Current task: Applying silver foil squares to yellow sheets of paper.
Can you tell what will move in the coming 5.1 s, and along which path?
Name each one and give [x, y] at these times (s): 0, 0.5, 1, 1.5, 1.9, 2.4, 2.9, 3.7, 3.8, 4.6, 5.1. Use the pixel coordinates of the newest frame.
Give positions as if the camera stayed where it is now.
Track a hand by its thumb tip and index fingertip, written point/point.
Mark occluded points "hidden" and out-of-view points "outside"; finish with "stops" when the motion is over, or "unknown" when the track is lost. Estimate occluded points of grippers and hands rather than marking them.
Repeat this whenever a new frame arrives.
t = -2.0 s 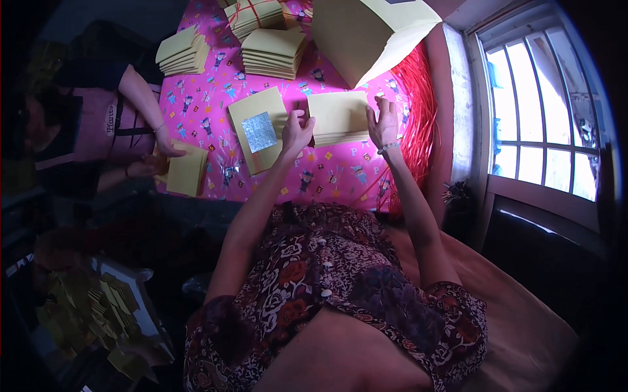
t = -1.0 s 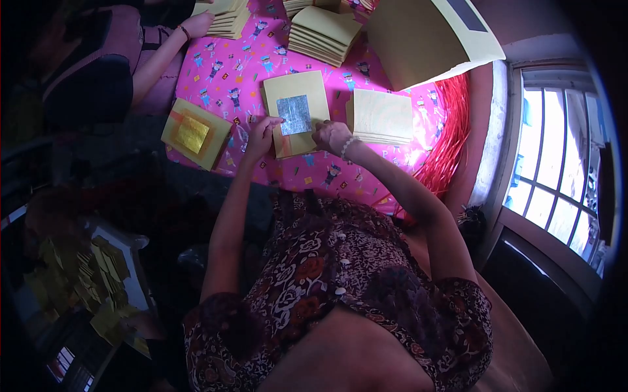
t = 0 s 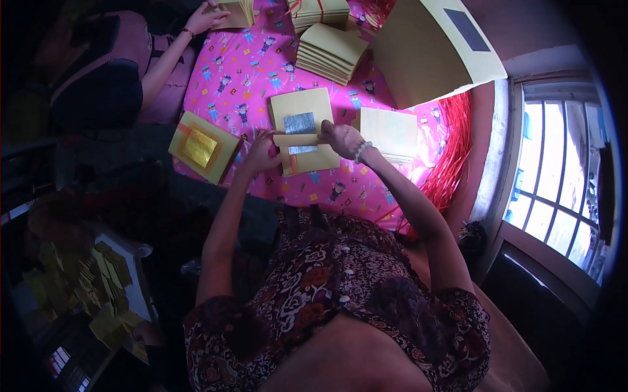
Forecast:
yellow sheet with silver foil square: [300, 122] [300, 114] [299, 111] [301, 110] [301, 104] [300, 106] [298, 106] [385, 130] [382, 131] [384, 133] [390, 130]
left hand: [278, 149]/[283, 137] [283, 125]/[279, 124] [284, 119]/[274, 122] [297, 121]/[285, 118] [303, 126]/[289, 120] [294, 123]/[282, 114] [275, 117]/[272, 122] [360, 131]/[354, 125] [357, 134]/[350, 127] [357, 135]/[345, 128] [351, 124]/[340, 119]
right hand: [321, 136]/[327, 132] [322, 119]/[329, 115] [321, 110]/[331, 110] [322, 111]/[332, 110] [309, 126]/[315, 121] [310, 130]/[315, 124] [308, 129]/[307, 124] [404, 138]/[408, 131] [400, 138]/[406, 131] [405, 133]/[413, 130] [411, 126]/[417, 118]

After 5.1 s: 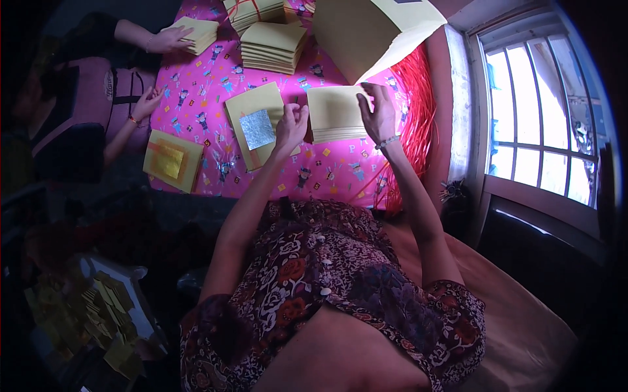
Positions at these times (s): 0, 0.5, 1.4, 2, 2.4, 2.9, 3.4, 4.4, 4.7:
yellow sheet with silver foil square: [258, 125] [258, 125] [252, 126] [244, 108] [250, 103] stops
left hand: [306, 109]/[296, 108] [241, 142]/[243, 137] [242, 148]/[250, 140] [247, 134]/[243, 131] [245, 124]/[243, 124] [244, 123]/[233, 121] [246, 121]/[234, 119] [262, 125]/[246, 118] [259, 133]/[249, 131]
right hand: [361, 96]/[366, 87] [284, 155]/[281, 149] [282, 154]/[286, 148] [274, 115]/[283, 108] [277, 105]/[285, 100] [276, 103]/[287, 100] [276, 103]/[288, 101] [270, 123]/[273, 119] [272, 125]/[274, 120]

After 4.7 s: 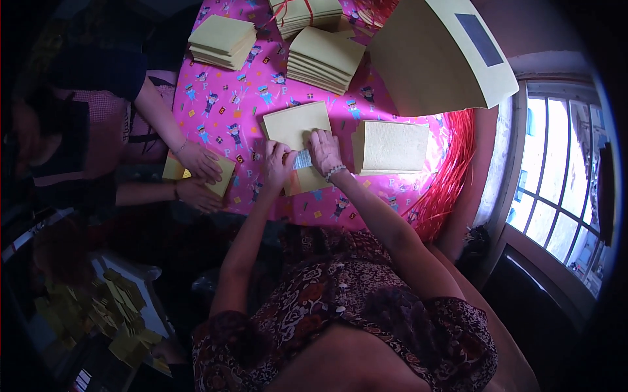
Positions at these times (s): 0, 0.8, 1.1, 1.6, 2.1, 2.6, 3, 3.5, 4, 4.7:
yellow sheet with silver foil square: [296, 125] [296, 121] [288, 126] [384, 138] [375, 140] [377, 146] [377, 145] [375, 162] [376, 163] [389, 168]
stack of folded yellow sheets: [391, 150] [391, 150] [391, 150] [391, 150] [391, 150] [391, 150] [382, 152] [376, 168] stops
left hand: [294, 152]/[284, 148] [280, 133]/[266, 138] [265, 137]/[261, 132] [355, 144]/[348, 133] [352, 146]/[344, 139] [353, 149]/[344, 142] [363, 167]/[344, 161] [366, 158]/[344, 149] [363, 160]/[337, 151] [370, 158]/[335, 142]
right hand: [308, 144]/[311, 139] [308, 145]/[307, 140] [302, 147]/[309, 133] [403, 147]/[414, 135] [394, 148]/[405, 138] [384, 141]/[395, 116] [378, 148]/[369, 124] [376, 159]/[386, 150] [371, 137]/[388, 111] [326, 74]/[323, 58]

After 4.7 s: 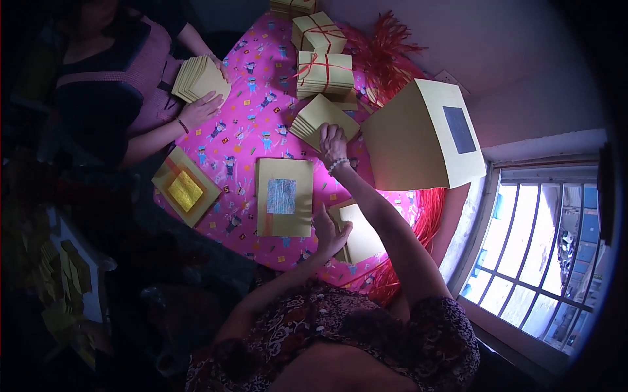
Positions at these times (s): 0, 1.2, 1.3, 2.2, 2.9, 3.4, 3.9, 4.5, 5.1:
stack of folded yellow sheets: [357, 234] [357, 234] [357, 234] [357, 234] [357, 234] [343, 227] hidden hidden [362, 214]
thick stack of folded yellow sheets: [323, 124] [326, 118] [330, 117] [372, 221] [361, 223] [355, 222] [351, 224] [350, 224] [347, 235]
left hand: [347, 222]/[321, 201] [320, 117]/[314, 121] [321, 119]/[314, 122] [337, 219]/[336, 211] [342, 224]/[329, 216] [349, 224]/[337, 210] [349, 227]/[353, 225] [347, 223]/[352, 223] [343, 212]/[344, 210]
right hand: [329, 138]/[331, 124] [326, 143]/[333, 124] [330, 146]/[345, 124] [392, 223]/[380, 215] [372, 225]/[363, 218] [366, 221]/[358, 217] [362, 219]/[349, 217] [366, 218]/[347, 217] [353, 215]/[342, 212]

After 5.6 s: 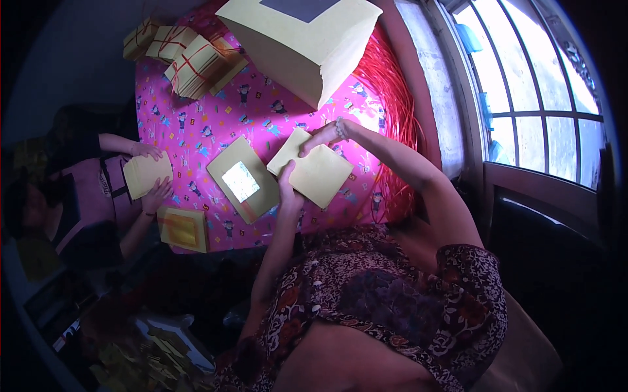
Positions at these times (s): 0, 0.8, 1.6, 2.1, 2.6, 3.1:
thick stack of folded yellow sheets: [319, 174] [306, 160] [298, 168] [295, 168] [309, 163] [311, 160]
left hand: [290, 160]/[299, 154] [277, 121]/[279, 119] [272, 137]/[284, 147] [267, 142]/[279, 151] [273, 130]/[285, 136] [250, 139]/[250, 130]
right hand: [301, 156]/[298, 152] [360, 115]/[362, 113] [342, 170]/[318, 158] [337, 170]/[317, 161] [364, 159]/[362, 153] [400, 102]/[400, 104]

